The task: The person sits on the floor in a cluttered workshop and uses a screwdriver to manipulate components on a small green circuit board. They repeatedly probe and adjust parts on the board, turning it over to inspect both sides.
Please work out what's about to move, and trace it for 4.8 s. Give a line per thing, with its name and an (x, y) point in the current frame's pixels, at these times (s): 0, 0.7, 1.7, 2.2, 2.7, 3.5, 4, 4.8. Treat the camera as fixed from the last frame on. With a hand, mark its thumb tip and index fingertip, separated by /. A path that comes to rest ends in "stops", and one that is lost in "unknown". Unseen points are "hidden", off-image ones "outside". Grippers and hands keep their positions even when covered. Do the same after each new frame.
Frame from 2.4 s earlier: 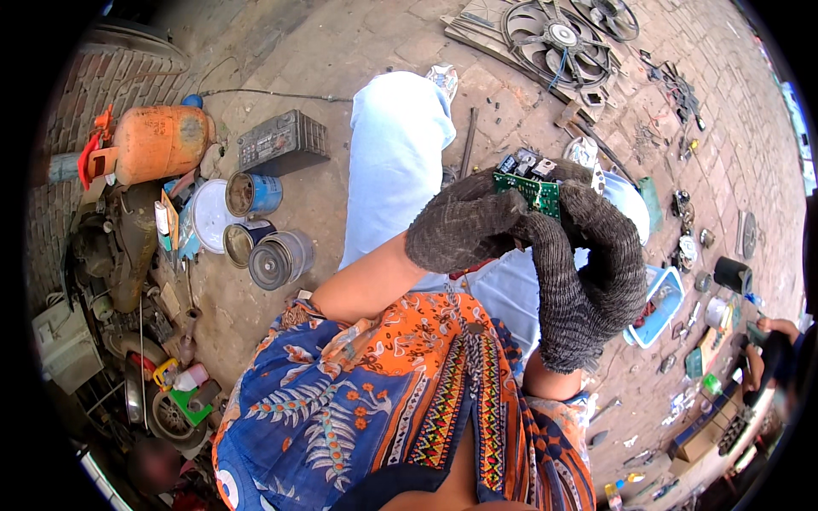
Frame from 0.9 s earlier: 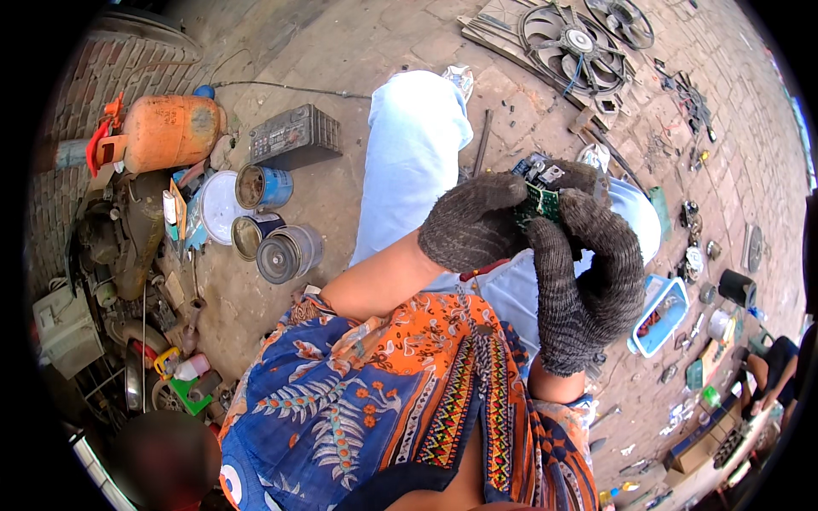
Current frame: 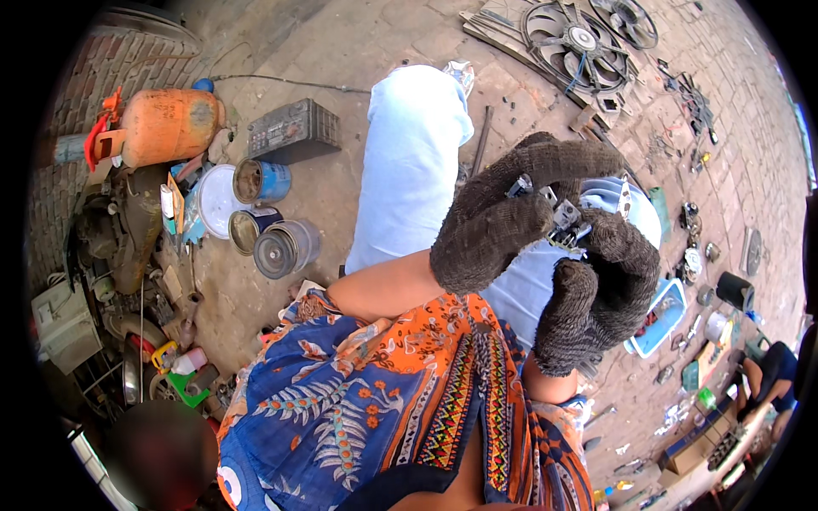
small green circuit board: (560, 220) (573, 256) (558, 201) (572, 182) (561, 159) (548, 152) (554, 155) (559, 157)
small pointed metal screwdriver tool: (624, 201) (607, 213) (612, 190) (613, 182) (571, 204) (569, 192) (574, 194) (581, 196)
left hand: (551, 206)/(589, 161) (547, 238)/(547, 208) (540, 194)/(544, 133) (551, 200)/(571, 161) (537, 189)/(542, 151) (532, 153)/(533, 131) (546, 165)/(538, 134) (548, 169)/(538, 135)
right hand: (553, 267)/(606, 230) (544, 278)/(582, 235) (529, 227)/(576, 199) (631, 217)/(629, 183) (573, 226)/(607, 196) (566, 211)/(567, 195) (572, 209)/(574, 190) (573, 212)/(576, 195)

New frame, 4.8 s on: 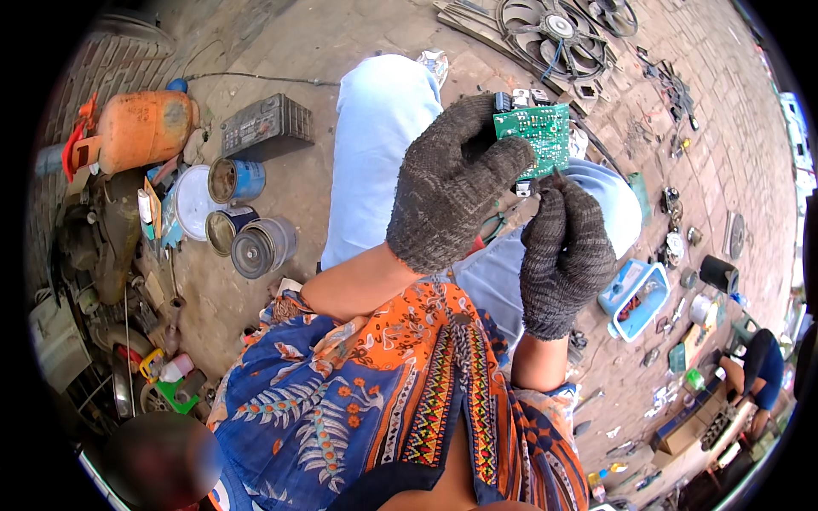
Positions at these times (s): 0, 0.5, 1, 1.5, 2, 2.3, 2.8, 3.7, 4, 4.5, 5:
small pointed metal screwdriver tool: (557, 180) (554, 179) (547, 171) (552, 170) (603, 190) (593, 193) (573, 197) (557, 196) (563, 195) (559, 199) (570, 197)
left hand: (521, 154)/(510, 119) (522, 153)/(511, 119) (516, 142)/(506, 109) (514, 145)/(504, 111) (514, 148)/(498, 98) (531, 165)/(517, 112) (533, 171)/(513, 113) (521, 173)/(500, 117) (521, 173)/(501, 119) (524, 169)/(506, 117) (523, 174)/(507, 124)
right hand: (550, 197)/(552, 179) (550, 197)/(551, 177) (546, 194)/(547, 175) (547, 194)/(546, 174) (590, 207)/(588, 191) (585, 226)/(582, 202) (564, 220)/(567, 191) (553, 219)/(556, 191) stops

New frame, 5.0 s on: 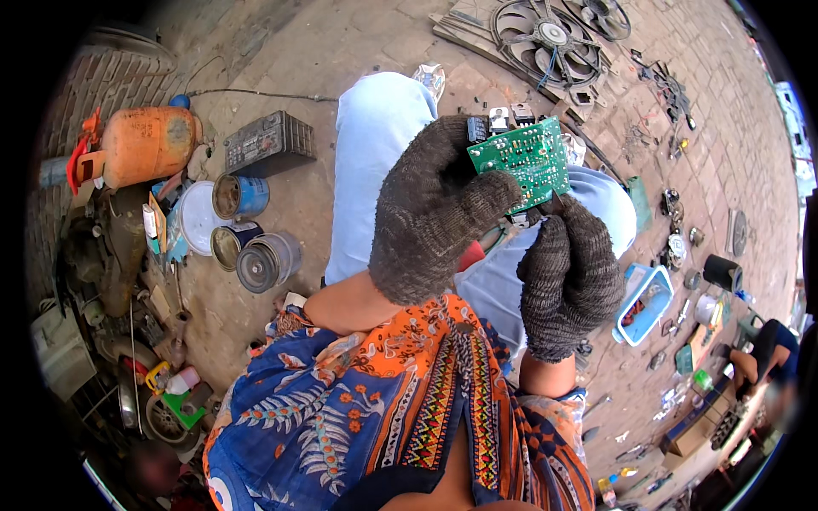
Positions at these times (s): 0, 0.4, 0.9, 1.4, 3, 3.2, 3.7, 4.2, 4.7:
small green circuit board: (521, 165) (518, 167) (515, 167) (515, 167) (544, 197) (549, 204) (550, 209) (545, 203) (544, 203)
small pointed metal screwdriver tool: (557, 203) (552, 206) (546, 207) (546, 205) hidden hidden hidden (581, 206) (579, 207)
left hand: (508, 184)/(494, 137) (508, 186)/(493, 140) (508, 188)/(487, 138) (505, 186)/(487, 140) (521, 221)/(525, 172) (529, 225)/(540, 180) (525, 229)/(538, 185) (522, 231)/(519, 179) (524, 230)/(521, 177)
right hand: (545, 222)/(547, 197) (544, 225)/(545, 201) (542, 224)/(543, 199) (541, 224)/(540, 199) (568, 218)/(570, 193) (565, 221)/(574, 197) stops

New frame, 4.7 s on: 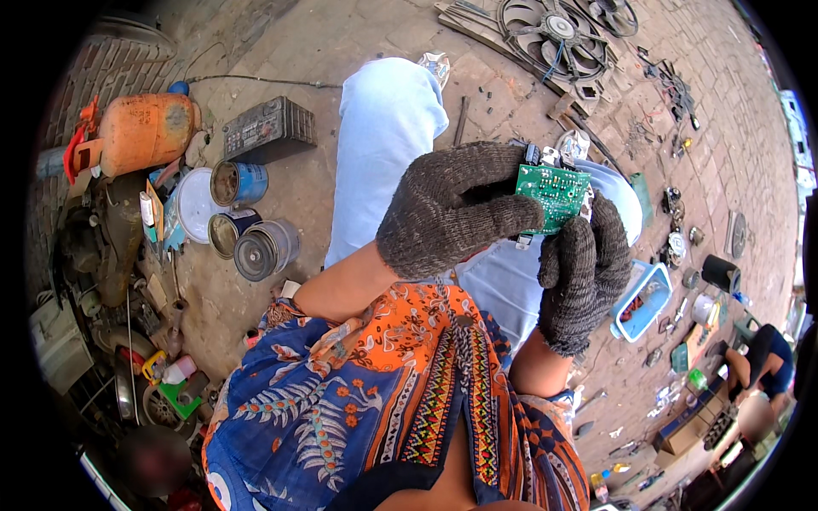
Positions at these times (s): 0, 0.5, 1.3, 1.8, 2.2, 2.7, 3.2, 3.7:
small green circuit board: (552, 197) (549, 194) (537, 191) (535, 188) (532, 169) (547, 207) (546, 191) (546, 192)
small pointed metal screwdriver tool: (587, 203) (583, 200) (572, 196) (572, 193) (595, 188) hidden hidden hidden
left hand: (532, 224)/(530, 169) (525, 208)/(528, 166) (498, 182)/(515, 169) (496, 174)/(515, 163) (525, 191)/(537, 155) (518, 199)/(566, 157) (512, 216)/(512, 113) (509, 206)/(516, 132)
right hand: (570, 221)/(581, 194) (568, 221)/(580, 192) (561, 211)/(567, 184) (566, 210)/(573, 177) (596, 209)/(607, 174) (555, 215)/(572, 180) (559, 220)/(578, 183) (563, 225)/(573, 186)

